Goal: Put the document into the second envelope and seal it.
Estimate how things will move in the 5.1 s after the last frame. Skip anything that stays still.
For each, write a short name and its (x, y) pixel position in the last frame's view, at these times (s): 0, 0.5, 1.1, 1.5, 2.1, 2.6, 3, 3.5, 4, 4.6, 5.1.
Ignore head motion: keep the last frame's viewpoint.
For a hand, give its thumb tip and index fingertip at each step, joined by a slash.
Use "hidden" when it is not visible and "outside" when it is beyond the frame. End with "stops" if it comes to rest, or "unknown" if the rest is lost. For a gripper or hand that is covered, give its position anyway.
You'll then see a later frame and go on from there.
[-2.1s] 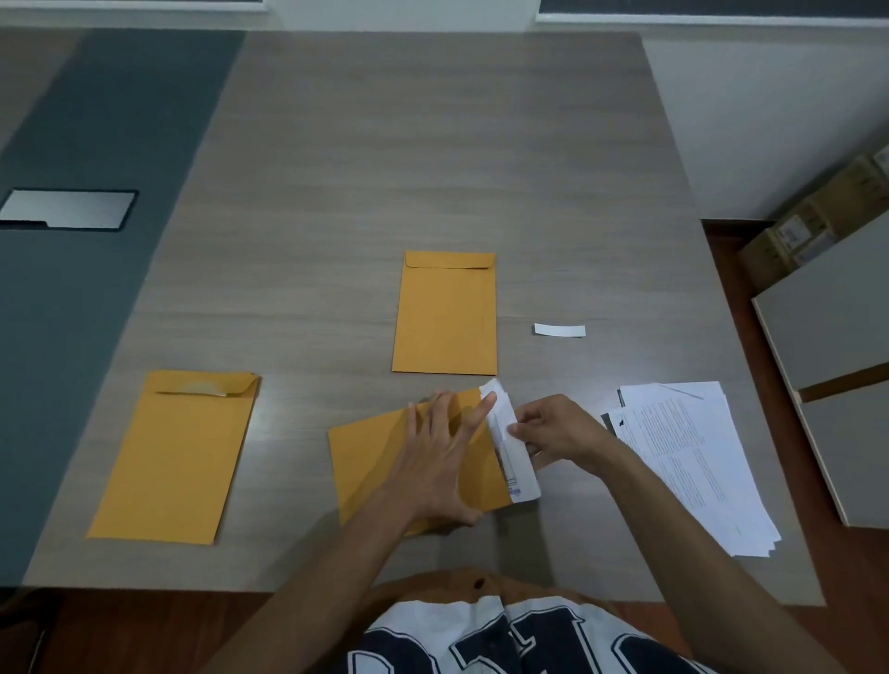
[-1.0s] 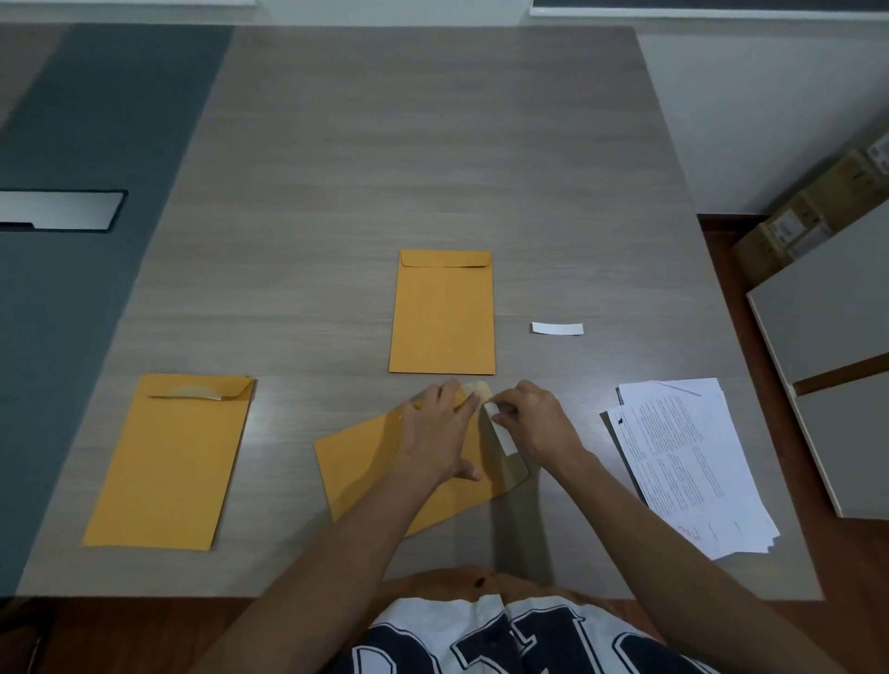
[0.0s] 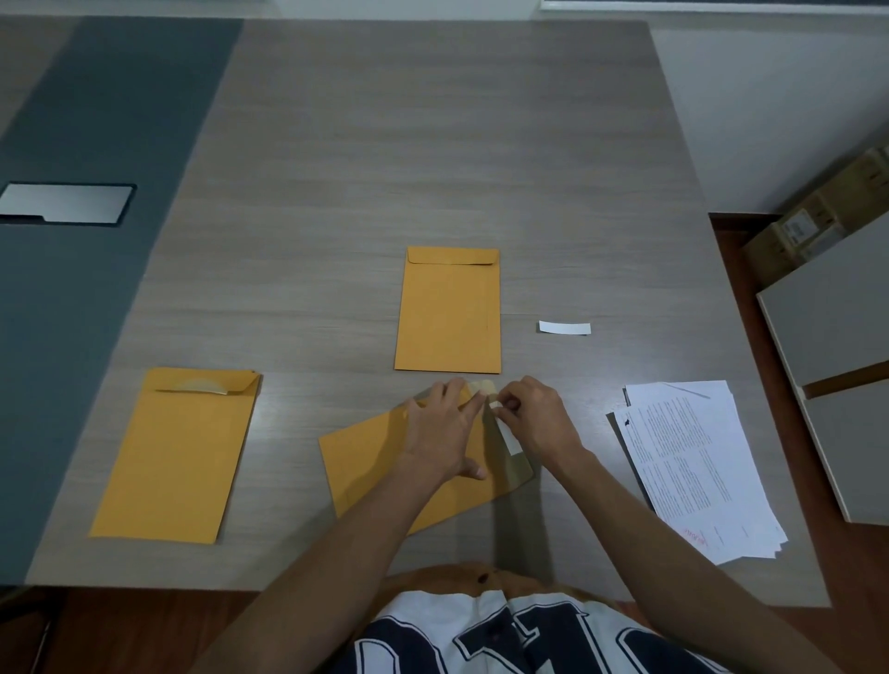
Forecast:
yellow envelope: (415, 459) (414, 458) (414, 458) (414, 459) (415, 458) (414, 457) (414, 458) (414, 456) (417, 461) (417, 459) (430, 485)
white adhesive backing strip: (507, 431) (506, 430) (506, 430) (505, 431) (505, 431) (506, 431) (507, 433) (514, 379) (553, 302) stops
left hand: (487, 469)/(479, 390) (487, 470)/(479, 390) (487, 470)/(479, 389) (487, 470)/(478, 391) (486, 470)/(479, 389) (486, 470)/(479, 389) (486, 469)/(479, 389) (486, 469)/(478, 389) (486, 466)/(477, 386) (486, 467)/(477, 386) (487, 451)/(456, 393)
right hand: (498, 408)/(501, 402) (495, 408)/(498, 400) (498, 406)/(498, 393) (495, 407)/(498, 402) (494, 407)/(497, 400) (493, 407)/(498, 400) (492, 405)/(498, 401) (528, 366)/(529, 359) (584, 298)/(580, 298) (584, 310)/(582, 308) (489, 453)/(513, 413)

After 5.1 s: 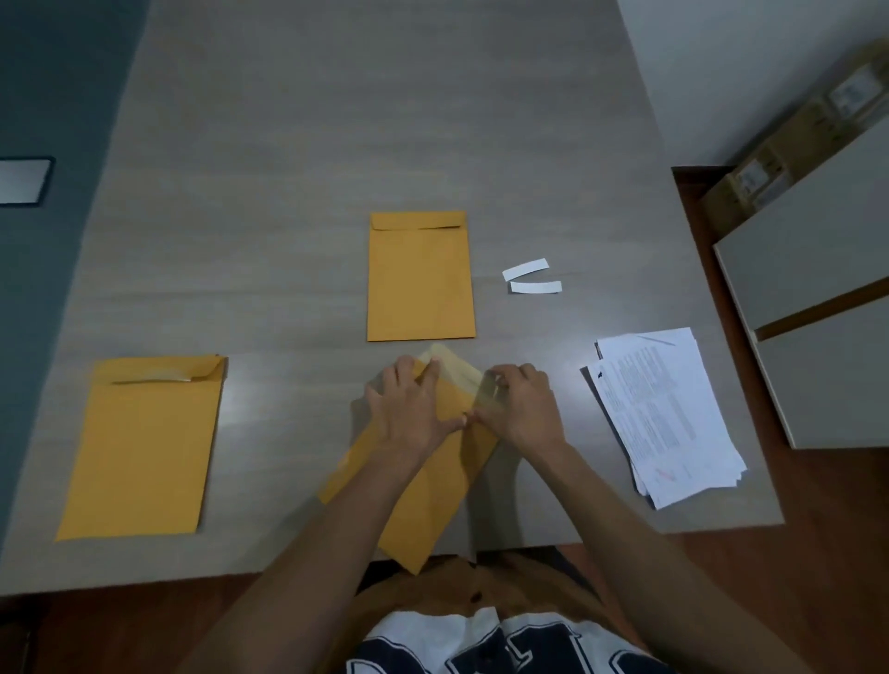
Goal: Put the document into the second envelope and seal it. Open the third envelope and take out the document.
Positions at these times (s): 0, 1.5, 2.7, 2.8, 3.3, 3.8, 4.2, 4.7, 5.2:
yellow envelope: (414, 453) (410, 465) (418, 456) (429, 429) (418, 285) (423, 281) (423, 282) (423, 275) (423, 275)
yellow envelope: (144, 446) (144, 446) (144, 446) (144, 446) (144, 446) (144, 446) (144, 446) (144, 446) (170, 440)
left hand: (467, 415)/(433, 360) (418, 418)/(419, 374) (424, 394)/(419, 367) (409, 359)/(407, 341) (379, 223)/(373, 211) (399, 236)/(390, 214) (417, 272)/(394, 224) (370, 287)/(346, 256) (182, 417)/(142, 404)
right hand: (470, 416)/(490, 376) (491, 447)/(486, 423) (465, 405)/(479, 389) (466, 365)/(478, 350) (440, 225)/(446, 212) (446, 228)/(447, 218) (443, 240)/(444, 229) (403, 285)/(403, 262) (296, 382)/(302, 354)

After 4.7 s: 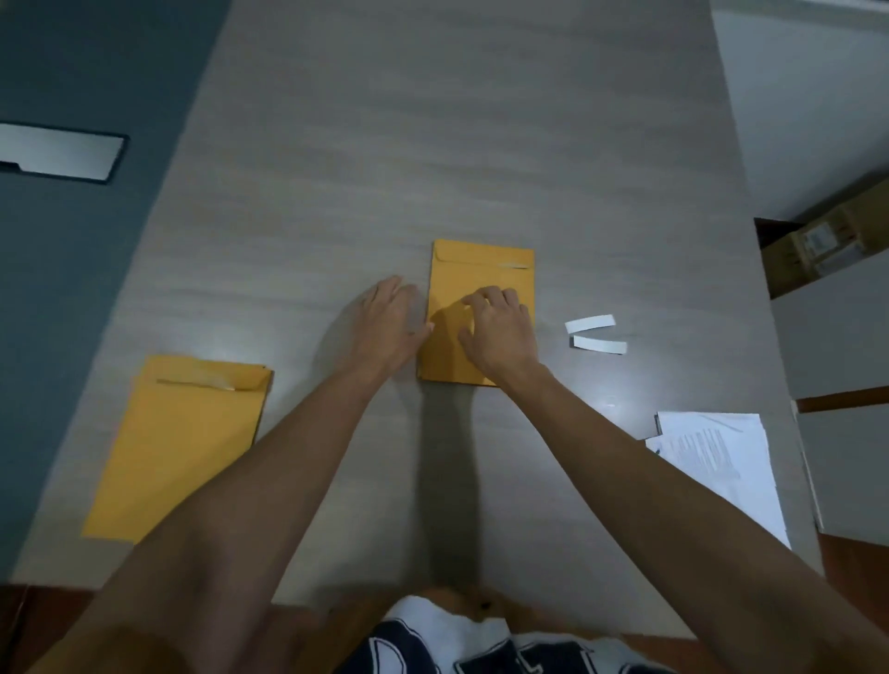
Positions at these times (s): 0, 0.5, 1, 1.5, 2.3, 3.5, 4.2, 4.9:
yellow envelope: (178, 445) (196, 441) (342, 477) (366, 493) (375, 501) (378, 505) (378, 508) (386, 513)
left hand: (430, 321)/(409, 284) (222, 430)/(184, 409) (369, 502)/(356, 469) (407, 512)/(393, 474) (423, 480)/(419, 418) (427, 477)/(433, 398) (433, 488)/(428, 418) (558, 477)/(548, 438)
right hand: (465, 325)/(468, 299) (342, 412)/(351, 381) (431, 482)/(443, 443) (467, 476)/(461, 457) (484, 464)/(483, 441) (481, 470)/(466, 446) (497, 481)/(485, 464) (675, 501)/(674, 486)

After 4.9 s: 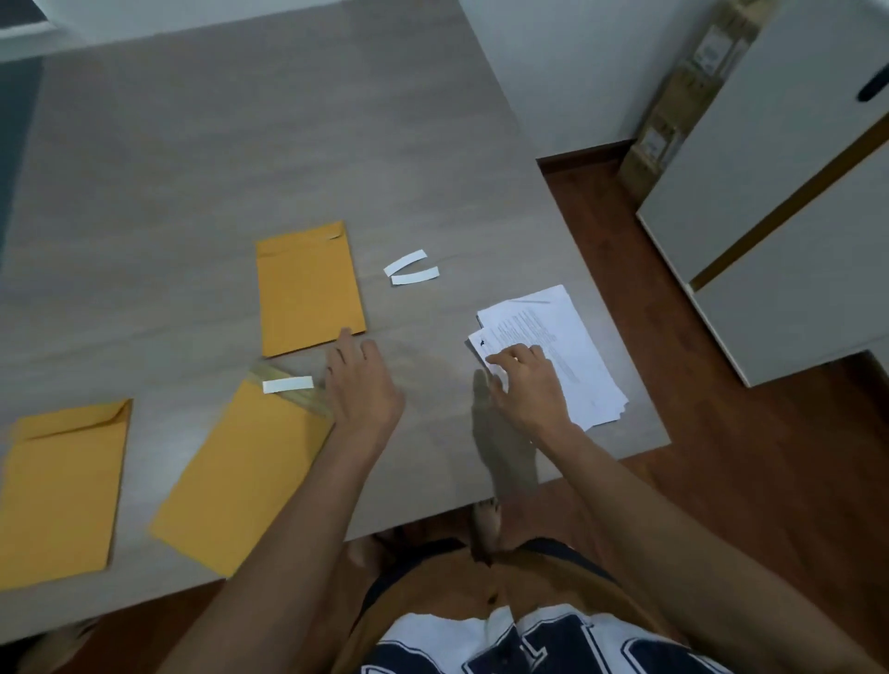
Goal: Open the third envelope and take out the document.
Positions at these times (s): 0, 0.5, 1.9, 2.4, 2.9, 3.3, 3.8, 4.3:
yellow envelope: (243, 472) (243, 472) (265, 432) (265, 427) (282, 427) (283, 436) (295, 438) (295, 438)
white adhesive backing strip: (288, 385) (288, 385) (404, 273) (390, 245) stops
left hand: (388, 389)/(368, 360) (460, 385)/(437, 355) (345, 409)/(300, 372) (345, 402)/(302, 363) (357, 415)/(329, 361) (385, 409)/(376, 378) (513, 360)/(491, 309) (518, 362)/(498, 307)
right hand: (494, 373)/(493, 363) (517, 361)/(527, 349) (425, 273)/(426, 268) (403, 228)/(401, 225) (435, 255)/(435, 251) (501, 317)/(508, 310) (544, 366)/(585, 342) (543, 363)/(588, 340)

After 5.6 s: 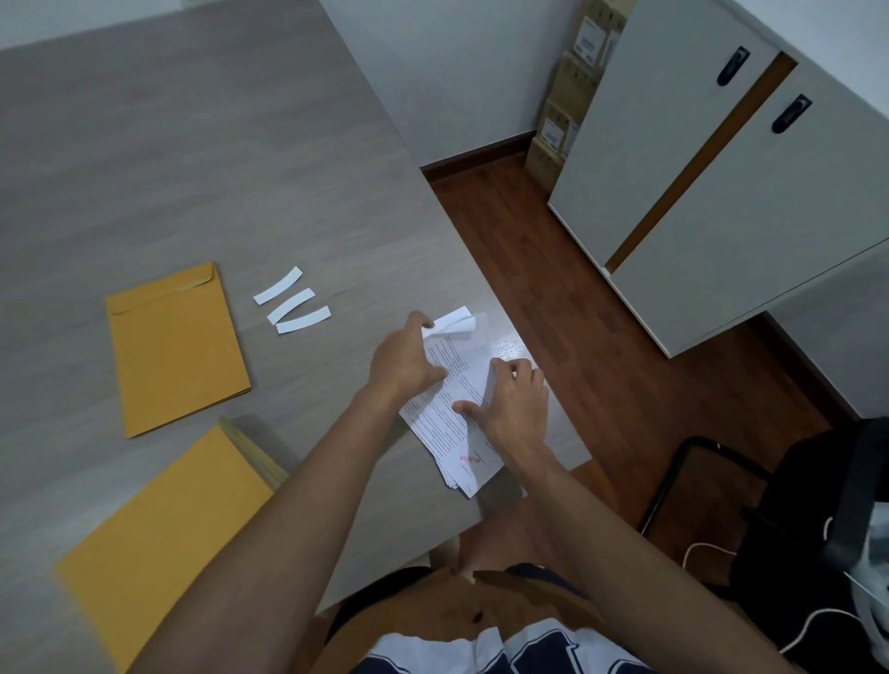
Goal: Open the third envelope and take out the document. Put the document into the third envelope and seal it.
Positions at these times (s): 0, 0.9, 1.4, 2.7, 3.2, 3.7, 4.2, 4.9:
yellow envelope: (167, 542) (167, 542) (167, 542) (188, 536) (184, 539) (165, 545) stops
white printed document: (457, 403) (368, 381) (200, 460) (316, 407) (303, 447) (293, 457) (284, 469) hidden
left hand: (444, 369)/(429, 329) (318, 384)/(315, 367) (133, 511)/(120, 493) (269, 465)/(176, 471) (267, 486)/(193, 467) (258, 558)/(212, 437) (261, 559)/(210, 432) (262, 552)/(206, 429)
right hand: (455, 397)/(496, 363) (404, 364)/(445, 319) (245, 445)/(251, 419) (338, 413)/(352, 391) (303, 466)/(307, 443) (293, 451)/(293, 446) (273, 462)/(276, 474) (251, 480)/(249, 482)

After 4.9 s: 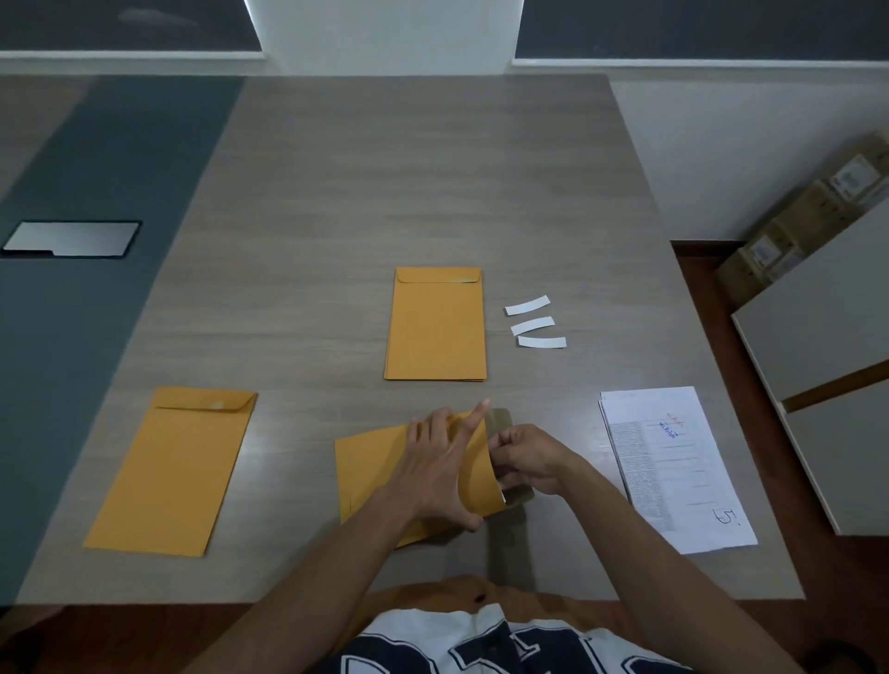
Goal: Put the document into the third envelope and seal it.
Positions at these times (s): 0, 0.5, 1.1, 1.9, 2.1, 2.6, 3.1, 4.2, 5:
yellow envelope: (421, 477) (417, 469) (411, 476) (414, 473) (412, 472) (413, 471) (421, 498) (439, 328) (437, 327)
left hand: (483, 521)/(482, 400) (482, 490)/(456, 411) (429, 438)/(433, 398) (448, 444)/(465, 406) (471, 469)/(490, 430) (460, 441)/(458, 411) (465, 428)/(444, 400) (407, 271)/(395, 268) (434, 306)/(422, 280)
right hand: (484, 456)/(482, 457) (505, 445)/(505, 445) (483, 453)/(474, 434) (497, 508)/(496, 471) (500, 507)/(496, 472) (496, 507)/(496, 471) (488, 473)/(500, 460) (465, 271)/(484, 266) (450, 291)/(453, 283)

